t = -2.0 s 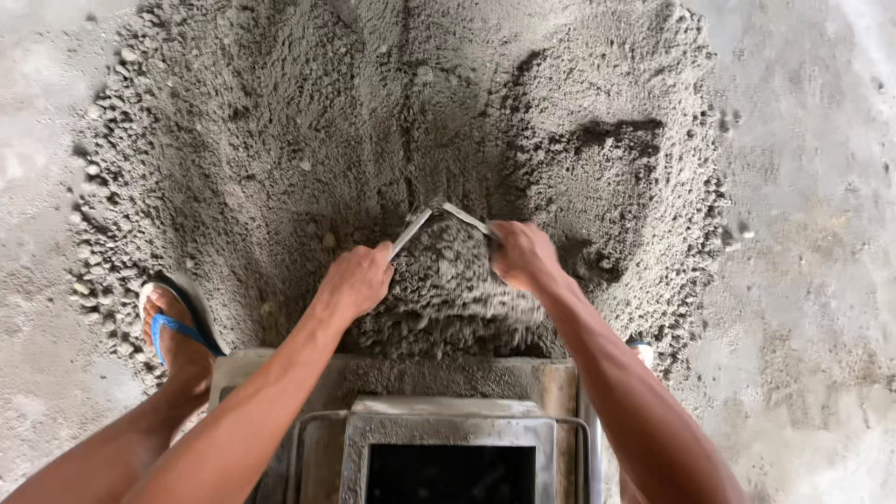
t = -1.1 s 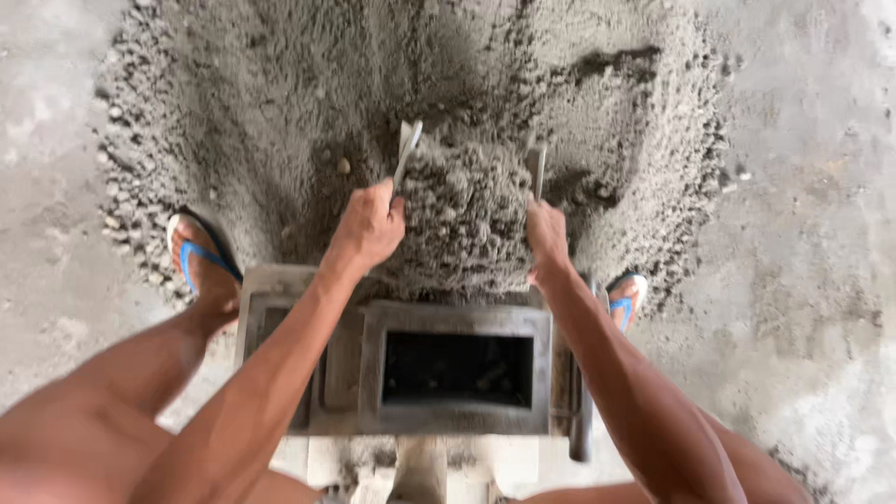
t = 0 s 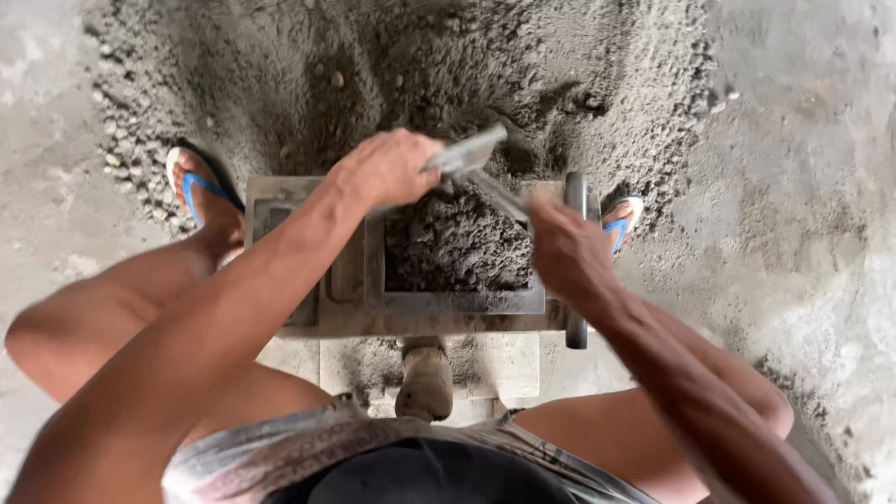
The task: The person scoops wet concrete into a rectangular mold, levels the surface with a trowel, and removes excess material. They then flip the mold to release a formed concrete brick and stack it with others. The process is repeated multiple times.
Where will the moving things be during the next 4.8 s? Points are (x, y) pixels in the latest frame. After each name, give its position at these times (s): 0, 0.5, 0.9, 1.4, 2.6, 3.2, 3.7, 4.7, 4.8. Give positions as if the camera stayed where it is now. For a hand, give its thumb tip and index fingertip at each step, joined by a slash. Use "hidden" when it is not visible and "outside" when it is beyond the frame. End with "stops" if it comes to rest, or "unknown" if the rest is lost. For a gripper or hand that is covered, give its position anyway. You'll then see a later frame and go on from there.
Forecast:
metal scraper plate: (462, 151) (399, 139) (353, 144) (403, 179) (376, 125) (395, 167) (408, 200) (311, 243) (336, 168)
metal scraper plate: (497, 196) (515, 219) (438, 163) (441, 224) (499, 159) (450, 239) (504, 210) (595, 246) (574, 171)
left hand: (439, 194)/(432, 183) (375, 172)/(388, 167) (353, 177)/(345, 172) (387, 244)/(381, 217) (367, 176)/(363, 146) (381, 231)/(378, 194) (410, 275)/(401, 236) (320, 254)/(314, 264) (330, 174)/(329, 186)
right hand: (544, 245)/(525, 226) (563, 225)/(550, 212) (461, 156)/(470, 166) (487, 235)/(457, 230) (544, 168)/(529, 161) (501, 230)/(469, 233) (530, 262)/(520, 238) (582, 266)/(578, 281) (574, 178)/(571, 191)

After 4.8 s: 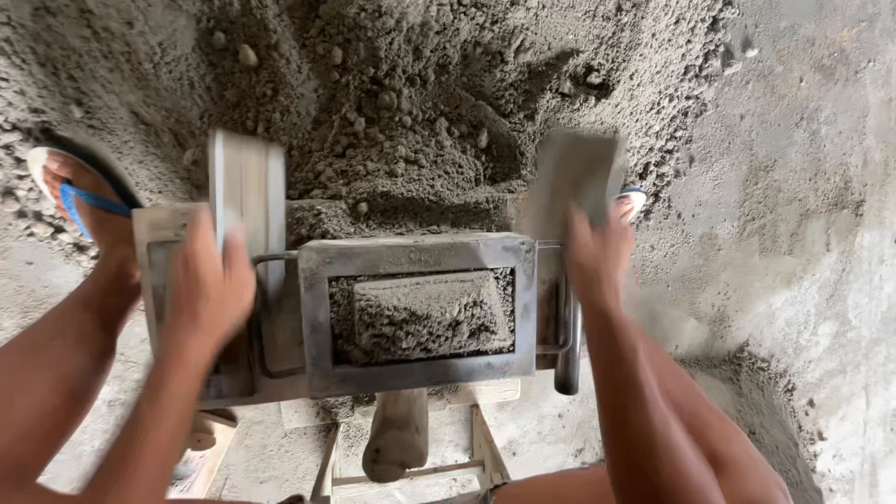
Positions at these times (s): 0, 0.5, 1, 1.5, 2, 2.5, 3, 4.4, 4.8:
metal scraper plate: (248, 203) (358, 105) stops
metal scraper plate: (574, 189) (502, 91) stops
wooden tamper block with handle: (200, 448) (200, 448) (200, 448) (200, 448) (153, 478) (116, 416) (440, 324) (409, 315) (408, 316)
steel pipe: (568, 315) (568, 315) (568, 315) (568, 315) (568, 315) (568, 315) (568, 315) (487, 471) (472, 474)
left hand: (230, 235)/(233, 247) (268, 169)/(256, 193) (194, 282)/(204, 292) (97, 455)/(60, 435) (137, 488)/(120, 473) outside/(48, 451) (537, 405)/(496, 334) (373, 406)/(356, 312) (369, 412)/(354, 325)
right hand: (578, 218)/(571, 229) (599, 221)/(591, 218) (588, 290)/(580, 319) outside outside (503, 307)/(498, 287) (558, 280)/(584, 273) (464, 432)/(452, 449) (463, 443)/(445, 467)

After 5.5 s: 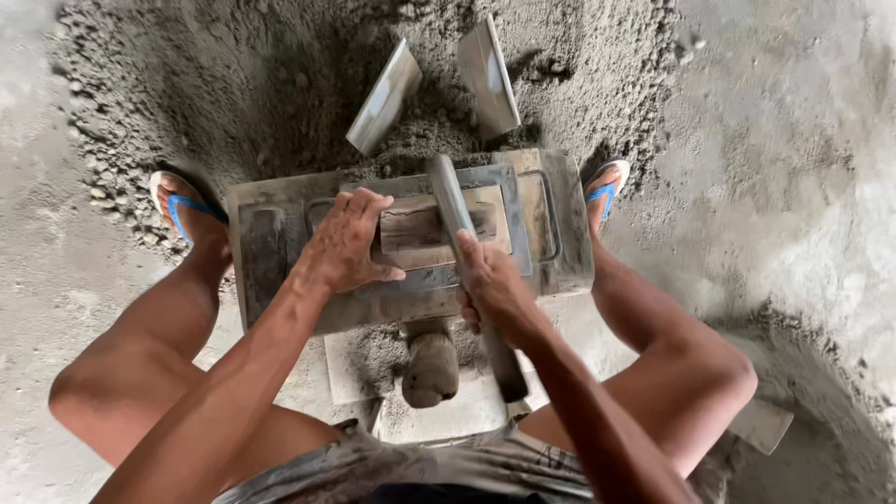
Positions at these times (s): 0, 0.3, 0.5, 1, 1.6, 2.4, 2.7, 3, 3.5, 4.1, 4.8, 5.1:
wooden tamper block with handle: (427, 230) (429, 227) (441, 226) (439, 231) (82, 250) (252, 400) stops
steel pipe: (477, 277) (464, 267) (521, 272) (529, 224) stops
flat steel trowel: (759, 424) (759, 424) (759, 424) (759, 424) (759, 424) (759, 424) (759, 424) (759, 424) (759, 424) (795, 434) (760, 402) (894, 377)
left hand: (397, 285)/(390, 211) (403, 275)/(390, 205) (456, 275)/(434, 209) (471, 264)/(437, 222) (92, 288)/(28, 254) (66, 319)/(24, 293) (391, 206)/(375, 162) (363, 255)/(354, 208) (703, 219)/(694, 172) (848, 389)/(787, 374) (849, 357)/(805, 339) (871, 297)/(824, 281)
right hand: (467, 240)/(459, 287) (462, 255)/(455, 288) (520, 243)/(502, 282) (546, 250)/(548, 250) (83, 256)/(62, 248) outside (479, 239)/(494, 208) (401, 272)/(398, 220) (775, 265)/(775, 251) (725, 444)/(726, 452) (700, 405)/(689, 407) (810, 384)/(819, 388)

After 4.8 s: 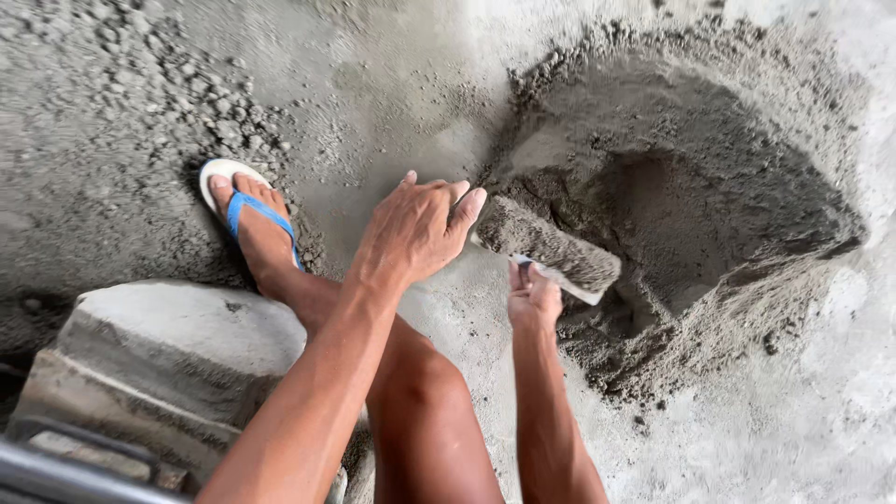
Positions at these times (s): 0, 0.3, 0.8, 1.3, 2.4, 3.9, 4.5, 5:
flat steel trowel: (546, 249) (495, 228) outside outside outside outside outside outside
left hand: (485, 203)/(464, 196) (263, 267)/(290, 229) outside outside outside outside outside outside
right hand: (536, 276)/(537, 279) (520, 235)/(536, 224) outside outside outside outside outside outside

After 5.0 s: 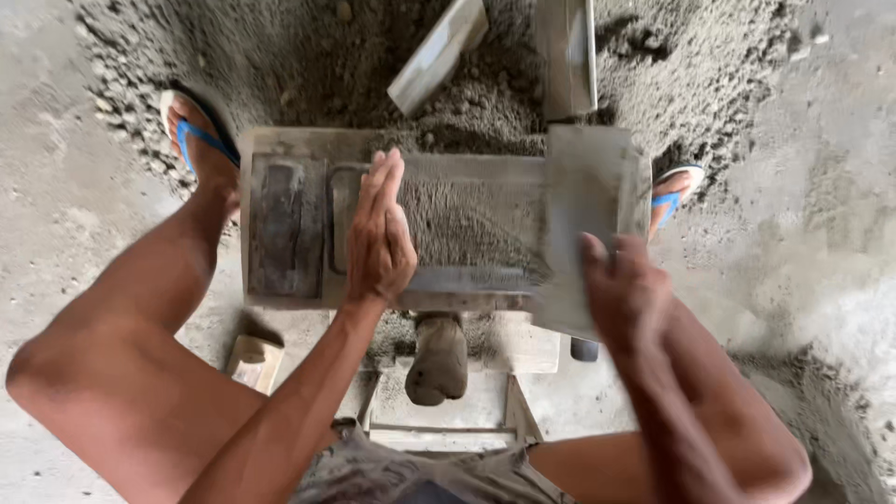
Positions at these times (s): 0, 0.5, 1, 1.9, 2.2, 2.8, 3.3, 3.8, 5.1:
flat steel trowel: (588, 228) (405, 245) (620, 180) outside outside outside stops
dark metal press lid with handle: (286, 225) (286, 225) (286, 225) (286, 225) (286, 225) (286, 225) (286, 225) (289, 215) (496, 225)
left hand: (392, 216)/(405, 167) (315, 221)/(322, 165) (410, 215)/(417, 170) outside outside/(880, 485) (826, 381)/(803, 363) (529, 207)/(538, 187) (310, 224)/(261, 219) (536, 270)/(522, 217)
right hand: (582, 250)/(611, 263) (407, 273)/(435, 288) (635, 200)/(659, 217) outside outside (864, 400)/(851, 391) (563, 234)/(546, 209) (372, 247)/(381, 255) (665, 280)/(668, 265)

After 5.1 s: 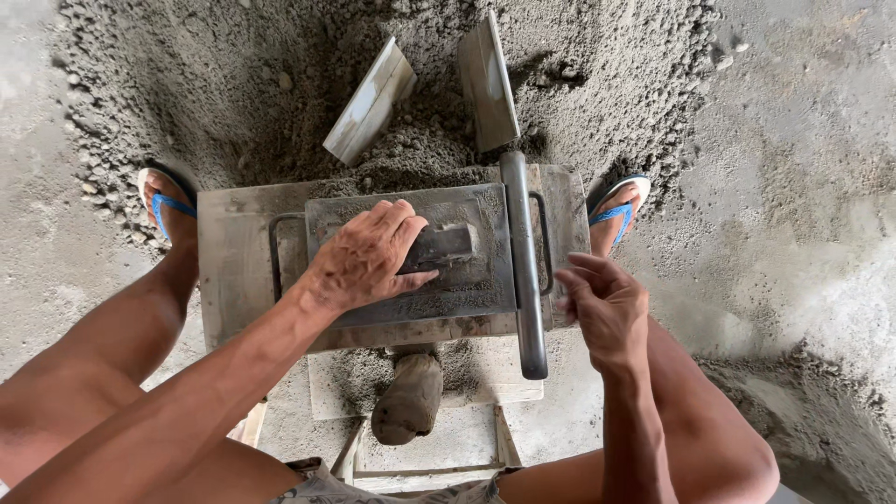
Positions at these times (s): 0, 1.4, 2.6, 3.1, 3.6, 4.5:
steel pipe: (524, 263) (533, 296) (420, 303) (396, 323) (418, 313) (426, 321)
dark metal press lid with handle: (417, 249) (412, 249) (372, 264) (369, 270) (378, 271) (390, 265)
left hand: (437, 283)/(419, 237) (454, 279)/(441, 215) (381, 315)/(359, 234) (378, 310)/(356, 233) (386, 308)/(357, 230) (384, 305)/(361, 232)
right hand: (564, 280)/(571, 266) (539, 271)/(531, 265) (403, 284)/(410, 309) (382, 280)/(380, 321) (400, 279)/(402, 315) (393, 299)/(410, 333)

